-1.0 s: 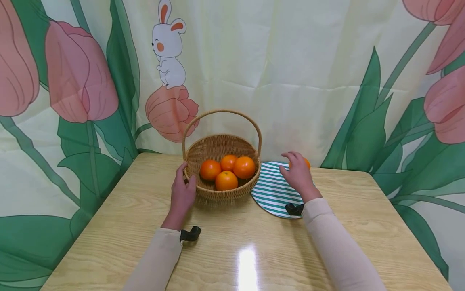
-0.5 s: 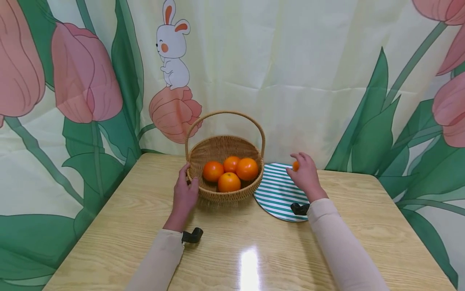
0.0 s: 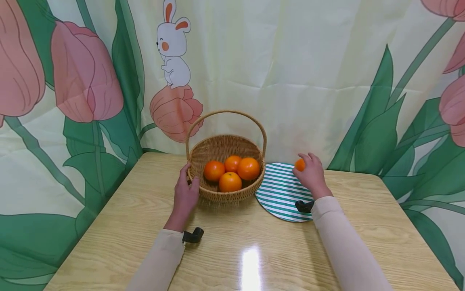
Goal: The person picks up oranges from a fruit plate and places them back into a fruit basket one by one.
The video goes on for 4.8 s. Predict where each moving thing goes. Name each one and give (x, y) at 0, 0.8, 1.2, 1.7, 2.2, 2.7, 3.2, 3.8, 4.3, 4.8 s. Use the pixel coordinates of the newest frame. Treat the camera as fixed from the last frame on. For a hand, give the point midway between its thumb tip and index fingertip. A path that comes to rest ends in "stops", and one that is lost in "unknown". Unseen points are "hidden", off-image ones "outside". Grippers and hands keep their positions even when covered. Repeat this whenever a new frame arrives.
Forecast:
orange: (302, 166) (300, 168) (298, 173) (297, 174) (290, 170) (284, 167) (275, 163) (257, 164) (240, 169) (228, 174)
right hand: (300, 163) (302, 168) (299, 172) (298, 173) (292, 169) (285, 164) (277, 161) (259, 162) (242, 166) (229, 172)

